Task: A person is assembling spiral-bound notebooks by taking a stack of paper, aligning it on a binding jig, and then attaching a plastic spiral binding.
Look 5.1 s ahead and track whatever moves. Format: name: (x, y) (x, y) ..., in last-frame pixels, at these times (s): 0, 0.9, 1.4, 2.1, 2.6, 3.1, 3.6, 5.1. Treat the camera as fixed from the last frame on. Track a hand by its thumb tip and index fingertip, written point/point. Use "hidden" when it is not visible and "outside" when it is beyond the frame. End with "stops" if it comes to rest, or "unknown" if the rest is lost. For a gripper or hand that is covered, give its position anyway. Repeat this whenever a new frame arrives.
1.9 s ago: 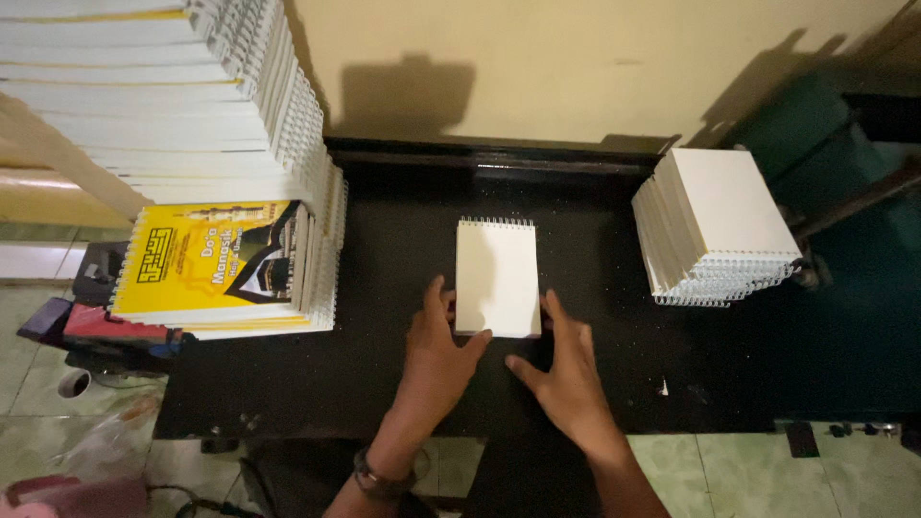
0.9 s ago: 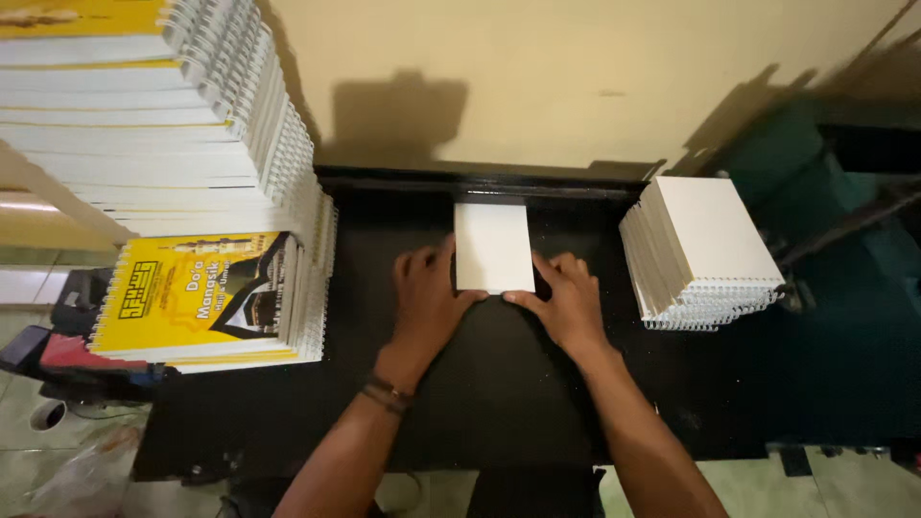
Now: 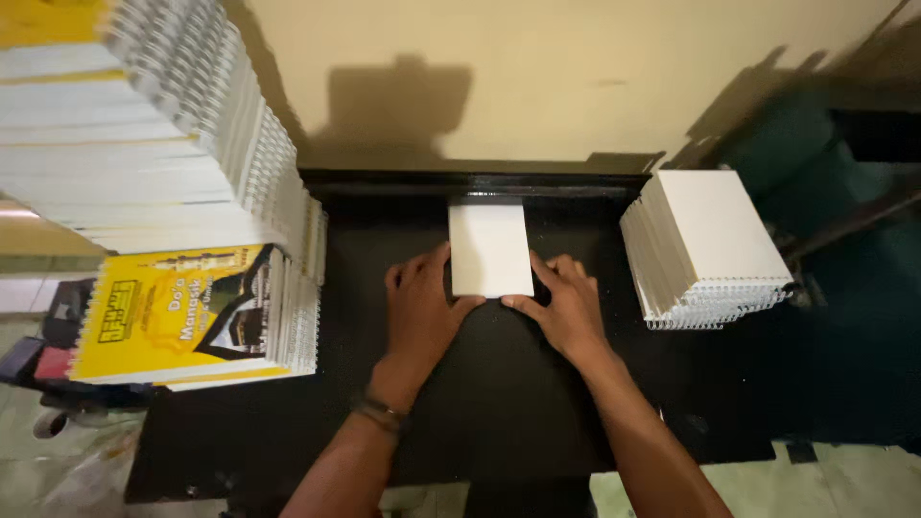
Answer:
spiral notebook with yellow cover and white pages: (489, 249) (490, 252) (488, 250) (488, 252) (488, 255) (483, 279) (494, 303) (497, 274)
left hand: (481, 297)/(447, 245) (481, 296)/(446, 246) (480, 297)/(448, 248) (479, 298)/(446, 250) (481, 301)/(446, 251) (448, 277)/(420, 251) (461, 282)/(454, 253) (497, 317)/(490, 288)
right hand: (506, 299)/(528, 253) (507, 299)/(527, 250) (507, 301)/(527, 253) (506, 300)/(529, 255) (508, 303)/(527, 253) (532, 277)/(532, 280) (529, 294)/(548, 245) (500, 313)/(551, 239)

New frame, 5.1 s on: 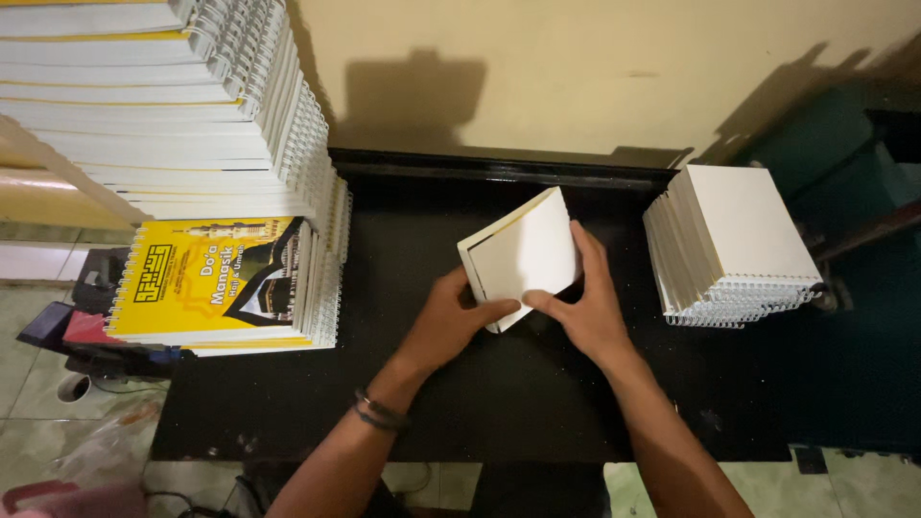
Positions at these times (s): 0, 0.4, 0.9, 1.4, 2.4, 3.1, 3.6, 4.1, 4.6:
spiral notebook with yellow cover and white pages: (521, 256) (494, 241) (520, 268) (515, 268) (515, 267) (410, 428) (250, 334) (209, 270) (206, 275)
left hand: (518, 299)/(512, 271) (469, 268)/(452, 226) (491, 276)/(450, 208) (475, 267)/(471, 252) (480, 282)/(466, 248) (425, 374)/(415, 316) (132, 434)/(145, 384) (105, 294)/(100, 282) (83, 297)/(94, 289)
right hand: (521, 296)/(575, 225) (639, 242)/(640, 232) (556, 284)/(561, 252) (568, 271)/(572, 259) (551, 283)/(557, 261) (467, 408)/(444, 369) (342, 317)/(330, 286) (268, 281)/(295, 245) (265, 281)/(295, 251)

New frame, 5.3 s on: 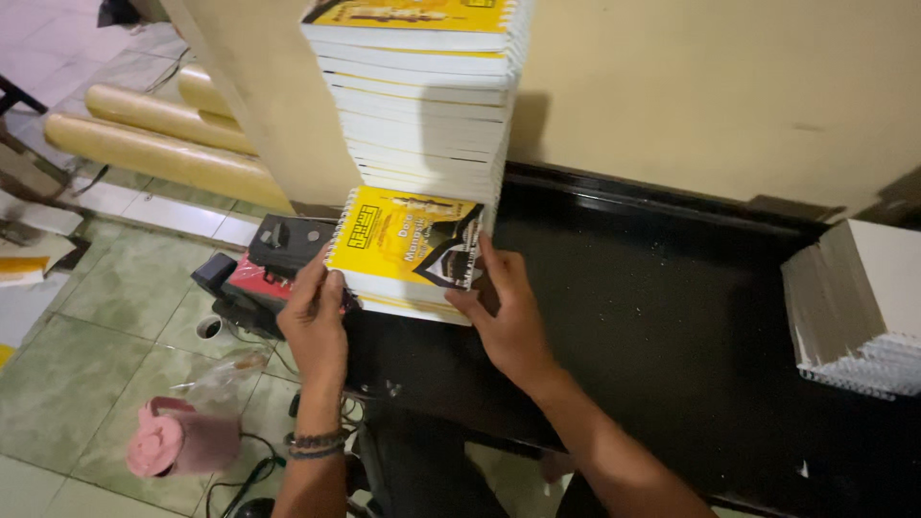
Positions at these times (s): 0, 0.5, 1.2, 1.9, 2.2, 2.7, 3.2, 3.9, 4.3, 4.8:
spiral notebook with white pages: (889, 281) (889, 281) (889, 281) (860, 390) (688, 362) (682, 371) (690, 388) (692, 377) (681, 371) (659, 341)
left hand: (337, 274)/(330, 251) (341, 289)/(313, 267) (566, 370)/(574, 351) (616, 355)/(633, 339) (706, 380)/(702, 340) (670, 352)/(675, 341) (712, 390)/(707, 353) (708, 378)/(703, 332) (651, 390)/(643, 353) (610, 359)/(578, 305)
right hand: (452, 293)/(486, 235) (534, 338)/(533, 297) outside outside (759, 374)/(755, 358) (746, 377)/(723, 341) (753, 386)/(732, 362) (734, 397)/(719, 339) (733, 363)/(713, 327) (709, 285)/(701, 271)

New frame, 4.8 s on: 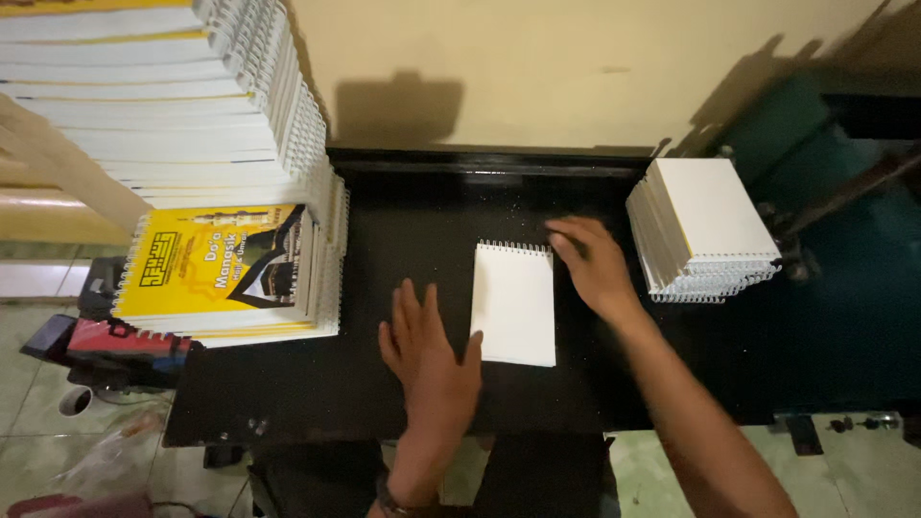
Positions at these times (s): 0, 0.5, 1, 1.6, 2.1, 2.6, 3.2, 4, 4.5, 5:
spiral notebook with white pages: (514, 304) (514, 304) (506, 226) (509, 220) stops
left hand: (474, 334)/(432, 288) (494, 370)/(458, 299) (497, 275)/(468, 215) (499, 266)/(469, 215) (496, 267)/(469, 219) stops
right hand: (555, 238)/(548, 225) (531, 380)/(559, 314) (518, 281)/(540, 230) (519, 274)/(542, 230) stops

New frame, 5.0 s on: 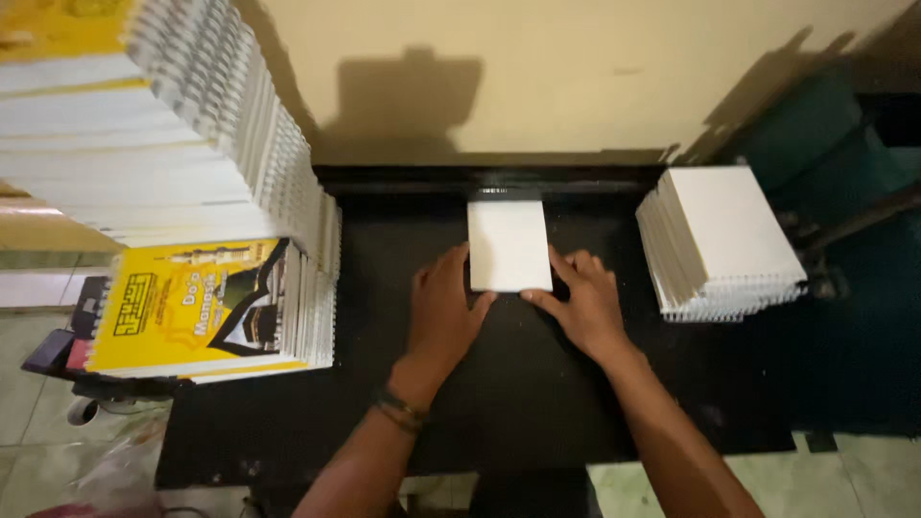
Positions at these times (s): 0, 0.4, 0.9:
spiral notebook with white pages: (509, 245) (503, 278) (522, 296)
left hand: (492, 293)/(467, 246) (488, 281)/(462, 259) (489, 284)/(490, 270)
right hand: (526, 292)/(547, 248) (529, 271)/(540, 254) (549, 297)/(554, 271)

